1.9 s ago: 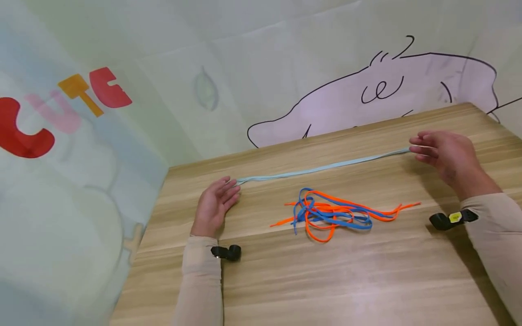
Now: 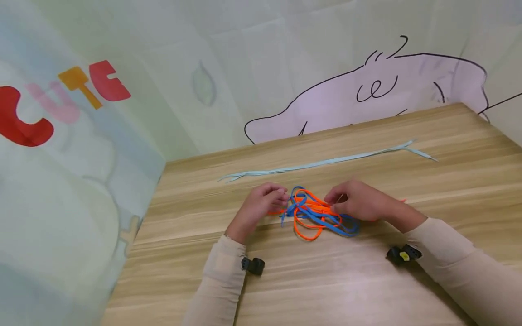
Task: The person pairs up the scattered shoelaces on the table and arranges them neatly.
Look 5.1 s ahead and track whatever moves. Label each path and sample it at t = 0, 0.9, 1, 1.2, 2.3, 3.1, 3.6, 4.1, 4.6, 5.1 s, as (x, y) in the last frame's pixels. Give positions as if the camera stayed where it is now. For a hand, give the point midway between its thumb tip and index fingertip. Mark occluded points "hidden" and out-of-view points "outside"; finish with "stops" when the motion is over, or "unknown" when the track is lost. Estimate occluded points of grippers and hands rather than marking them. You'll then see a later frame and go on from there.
orange shoelace: (311, 211) (309, 221) (310, 220) (307, 215) (288, 205) (271, 179) (285, 159) (292, 167) (300, 159) (304, 152)
orange shoelace: (325, 211) (323, 228) (323, 228) (321, 231) (306, 224) stops
bunch of dark blue shoelaces: (320, 219) (316, 236) (316, 236) (314, 239) (308, 232) stops
left hand: (276, 190) (289, 209) (288, 210) (290, 205) (278, 214) (249, 189) (246, 176) (231, 183) (220, 176) (220, 169)
right hand: (318, 205) (314, 217) (314, 214) (311, 202) (340, 153) (352, 150) (353, 153) (360, 146) (373, 136) (379, 133)

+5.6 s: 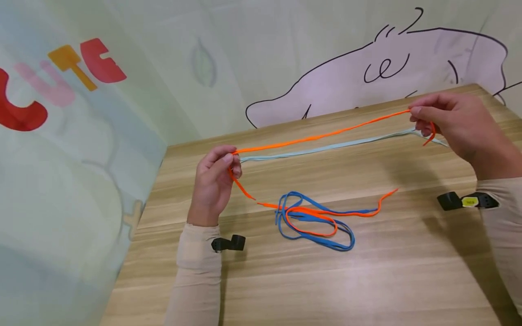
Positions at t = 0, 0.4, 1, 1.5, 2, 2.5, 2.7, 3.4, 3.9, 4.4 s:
orange shoelace: (314, 138) (315, 137) (317, 143) (320, 144) (321, 148) (323, 147) (323, 148) (324, 161) (327, 161) (329, 160)
left hand: (225, 153) (226, 152) (229, 155) (227, 157) (226, 158) (226, 161) stops
right hand: (397, 114) (397, 114) (398, 117) (399, 119) (402, 120) (407, 123) (408, 125) (411, 127) stops

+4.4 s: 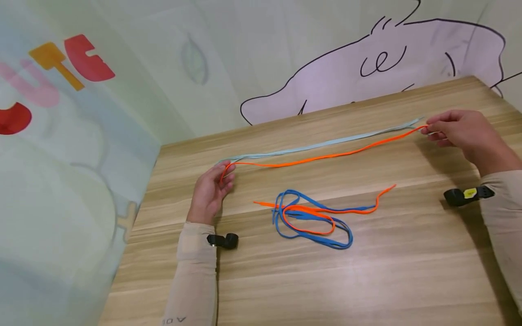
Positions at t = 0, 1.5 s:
right hand: (411, 125) (419, 132)

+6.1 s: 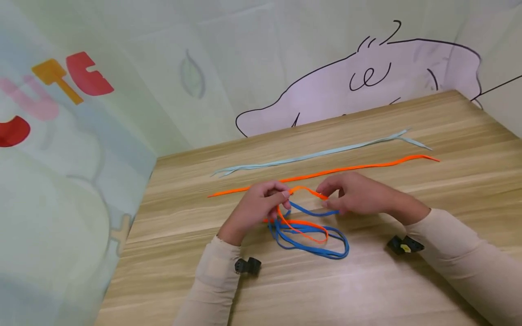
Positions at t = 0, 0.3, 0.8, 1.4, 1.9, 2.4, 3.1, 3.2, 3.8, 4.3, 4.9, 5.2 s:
orange shoelace: (281, 214) (279, 207) (273, 203) (261, 196) (261, 186) (269, 190) (277, 179) (277, 179) (285, 161) (293, 155) (295, 150) (297, 157)
left hand: (280, 194) (275, 187) (265, 182) (256, 182) (250, 188) (246, 199) (234, 194) (233, 191) (214, 173) (207, 175) (201, 170) (198, 171)
right hand: (310, 199) (312, 205) (316, 192) (326, 173) (332, 170) (343, 155) (350, 148) (352, 148) (362, 140) (365, 133) (370, 131) (373, 132)

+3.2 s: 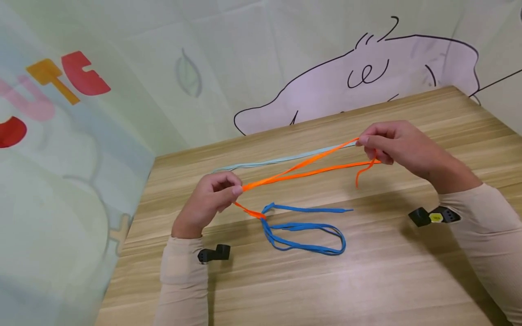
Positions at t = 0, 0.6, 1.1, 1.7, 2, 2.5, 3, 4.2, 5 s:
orange shoelace: (276, 177) (284, 159) (291, 154) (293, 149) (296, 155) (304, 155) (309, 157) (314, 165) (315, 171)
left hand: (232, 190) (212, 173) (205, 175) (199, 170) (196, 170) (200, 172) (203, 171) (205, 179) (206, 186)
right hand: (350, 146) (360, 138) (363, 130) (368, 128) (371, 130) (383, 132) (389, 134) (399, 142) (402, 146)

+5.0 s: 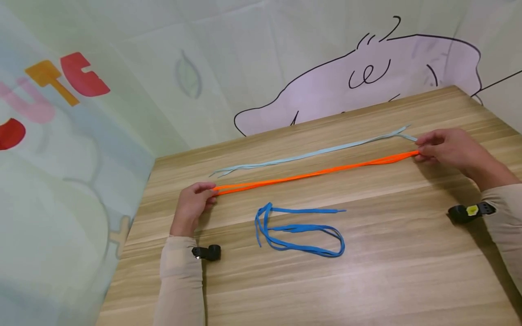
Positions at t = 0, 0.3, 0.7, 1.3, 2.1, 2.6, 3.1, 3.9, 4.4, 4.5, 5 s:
left hand: (207, 187) (205, 187) (202, 186) (198, 186) (236, 187) (262, 200) (269, 214) (284, 209) (285, 196) (283, 193) (283, 200)
right hand: (403, 147) (403, 146) (403, 139) (406, 138) (381, 146) (369, 154) (356, 163) (316, 203) (316, 212) (317, 211) (321, 189)

